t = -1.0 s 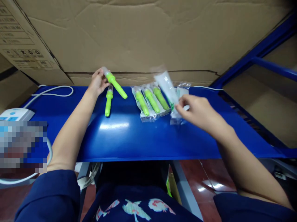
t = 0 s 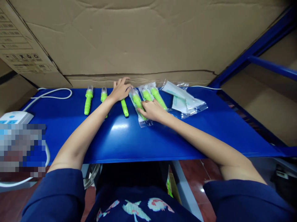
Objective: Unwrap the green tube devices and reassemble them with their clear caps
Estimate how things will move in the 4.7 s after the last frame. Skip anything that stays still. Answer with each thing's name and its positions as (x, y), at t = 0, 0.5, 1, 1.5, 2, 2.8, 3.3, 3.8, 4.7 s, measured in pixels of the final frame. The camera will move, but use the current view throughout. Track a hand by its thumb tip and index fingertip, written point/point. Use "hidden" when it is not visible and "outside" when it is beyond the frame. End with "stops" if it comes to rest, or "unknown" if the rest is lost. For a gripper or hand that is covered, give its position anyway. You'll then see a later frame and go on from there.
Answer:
green tube device: (138, 104) (137, 107) (135, 96) (128, 92) (131, 101) (133, 103) (141, 105) stops
green tube device: (148, 97) (148, 97) (148, 97) (148, 97) (148, 97) (148, 97) (148, 97) (151, 102) (152, 105)
clear plastic wrapper: (184, 96) (184, 96) (184, 96) (184, 96) (182, 96) (200, 100) hidden hidden hidden
clear plastic wrapper: (140, 109) (142, 114) (144, 117) (178, 86) (185, 88) (202, 96) stops
clear plastic wrapper: (148, 97) (148, 97) (148, 97) (148, 97) (148, 97) (148, 97) (148, 97) (151, 104) (158, 115)
pile of empty plastic wrappers: (183, 106) (183, 106) (183, 106) (183, 106) (182, 102) (195, 99) stops
left hand: (130, 89)/(133, 90) (129, 94)/(126, 94) (128, 78)/(129, 80) (123, 72)/(126, 79) (133, 84)/(131, 87) (130, 87)/(132, 84) (142, 86)/(143, 84) (143, 89)/(144, 90) (157, 92)/(154, 88)
right hand: (138, 109)/(142, 108) (143, 112)/(144, 113) (145, 120)/(147, 122) (187, 92)/(192, 92) (181, 93)/(197, 84) (185, 84)/(201, 73) (157, 106)/(157, 95) (148, 106)/(154, 100) (153, 114)/(155, 109)

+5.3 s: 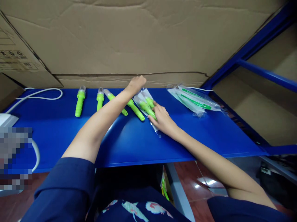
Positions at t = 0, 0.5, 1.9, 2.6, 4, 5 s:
green tube device: (146, 108) (151, 111) (138, 100) (132, 102) stops
green tube device: (150, 103) (155, 105) (184, 121) (181, 120) (151, 76) (147, 105)
clear plastic wrapper: (150, 117) (154, 119) (174, 127) (172, 126) (199, 102) (162, 102)
clear plastic wrapper: (151, 104) (154, 104) (181, 119) (180, 119) (208, 98) (198, 96)
clear cap: hidden hidden hidden hidden (132, 73) (140, 90)
left hand: (141, 83)/(143, 84) (138, 92)/(138, 94) (127, 91)/(128, 90) (159, 102)/(162, 106) (133, 66)/(138, 69) (141, 85)/(142, 90)
right hand: (148, 116)/(149, 112) (152, 117)/(154, 113) (183, 135)/(183, 128) (179, 134)/(180, 127) (202, 121)/(204, 110) (167, 102)/(170, 96)

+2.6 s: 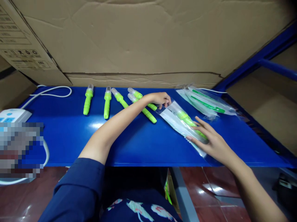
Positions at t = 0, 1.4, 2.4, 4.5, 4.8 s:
green tube device: (190, 123) (161, 76) (154, 105) (156, 110) (158, 110)
clear plastic wrapper: (181, 128) (214, 105) (171, 103) (211, 100) (215, 102)
clear plastic wrapper: (189, 122) (223, 100) (211, 98) (213, 99) (215, 102)
pile of empty plastic wrappers: (199, 104) (199, 104) (199, 104) (206, 104) (206, 107)
clear cap: hidden (140, 72) (147, 90) hidden hidden
left hand: (167, 102)/(170, 107) (142, 65)/(147, 69) (148, 84)/(150, 90) (155, 92)/(151, 93) (157, 91)/(150, 95)
right hand: (188, 137)/(188, 130) (216, 125)/(218, 114) (175, 103)/(179, 97) (193, 88)/(200, 83) (155, 110)/(162, 111)

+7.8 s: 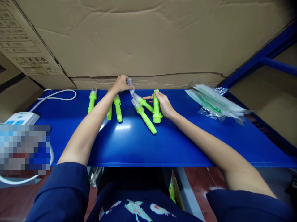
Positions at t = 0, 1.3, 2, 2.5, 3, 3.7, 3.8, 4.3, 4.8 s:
green tube device: (156, 106) (134, 89) (149, 91) (158, 91) (156, 97) (151, 94) (151, 94) (152, 96) (147, 94)
clear cap: (129, 82) (117, 87) (113, 87) stops
small white insert with red dot: (132, 91) hidden (136, 88) stops
yellow ring: hidden hidden hidden hidden hidden (141, 98) (141, 98) (143, 99) (135, 93)
left hand: (133, 88)/(129, 85) (119, 93)/(114, 79) (135, 91)/(132, 82) (139, 89)/(141, 82) (139, 95)/(138, 92) (147, 100)/(145, 103) (147, 100)/(145, 103) (146, 104)/(147, 101) (135, 97)/(138, 92)
right hand: (157, 87)/(151, 98) (131, 89)/(130, 87) (135, 93)/(139, 88) (152, 83)/(152, 86) (143, 88)/(148, 91) (164, 73)/(156, 86) (162, 73)/(156, 86) (165, 77)/(158, 88) (158, 79)/(152, 88)

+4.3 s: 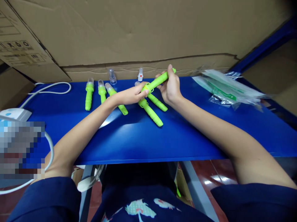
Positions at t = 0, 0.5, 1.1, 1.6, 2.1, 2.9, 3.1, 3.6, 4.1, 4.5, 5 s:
green tube device: (157, 102) (157, 102) (157, 102) (157, 102) (157, 102) (157, 102) (157, 102) (148, 92) (144, 86) (148, 76) (161, 67)
green tube device: (159, 81) (153, 77) (150, 78) (143, 80) (149, 79) (169, 82) (168, 83) (170, 86) stops
clear cap: (138, 84) (138, 84) (138, 84) (138, 84) (138, 84) (138, 84) (138, 84) (134, 87) (133, 83) (127, 79) (124, 75)
yellow ring: (146, 88) (137, 80) (132, 72) (129, 70) (125, 69) (121, 84) (120, 87) stops
left hand: (151, 92)/(151, 90) (137, 86)/(140, 80) (137, 78)/(135, 74) (132, 74)/(129, 74) (125, 71)/(125, 71) (137, 87)/(136, 85) (144, 94)/(138, 90) (136, 92)/(140, 80) (144, 91)/(138, 84) (138, 84)/(130, 83) (130, 73)/(127, 75)
right hand: (174, 58)/(163, 74) (166, 59)/(157, 73) (159, 71)/(159, 80) (148, 79)/(152, 82) (160, 70)/(160, 76) (169, 88)/(173, 82) (168, 89)/(173, 83) (150, 94)/(152, 94) (148, 90)/(148, 85) (155, 74)/(159, 70) (170, 61)/(169, 65)

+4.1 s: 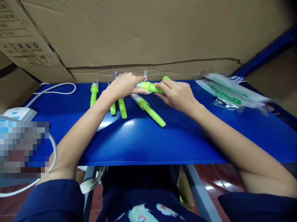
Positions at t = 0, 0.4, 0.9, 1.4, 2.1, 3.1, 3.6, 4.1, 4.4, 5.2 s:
green tube device: (153, 88) (156, 79) (167, 71) (171, 73) (171, 74) (165, 82) (166, 82) (164, 83) (163, 81) (156, 88)
clear cap: (140, 85) (134, 81) (130, 78) (137, 78) (140, 75) (121, 76) stops
small white insert: hidden hidden hidden hidden (141, 83) (142, 82) (142, 81) (138, 76) stops
left hand: (148, 93)/(142, 86) (143, 86)/(134, 85) (135, 76)/(132, 77) (139, 82)/(135, 74) (142, 82)/(140, 79) (123, 77)/(122, 70) (144, 79)/(137, 73) (143, 74)/(140, 71) (157, 86)/(153, 81) (146, 95)/(147, 94)
right hand: (153, 93)/(152, 88) (160, 77)/(164, 73) (176, 64)/(174, 68) (180, 63)/(177, 67) (181, 67)/(178, 70) (172, 76)/(174, 76) (171, 76)/(173, 77) (170, 77)/(172, 78) (173, 74)/(171, 77) (165, 78)/(166, 84)

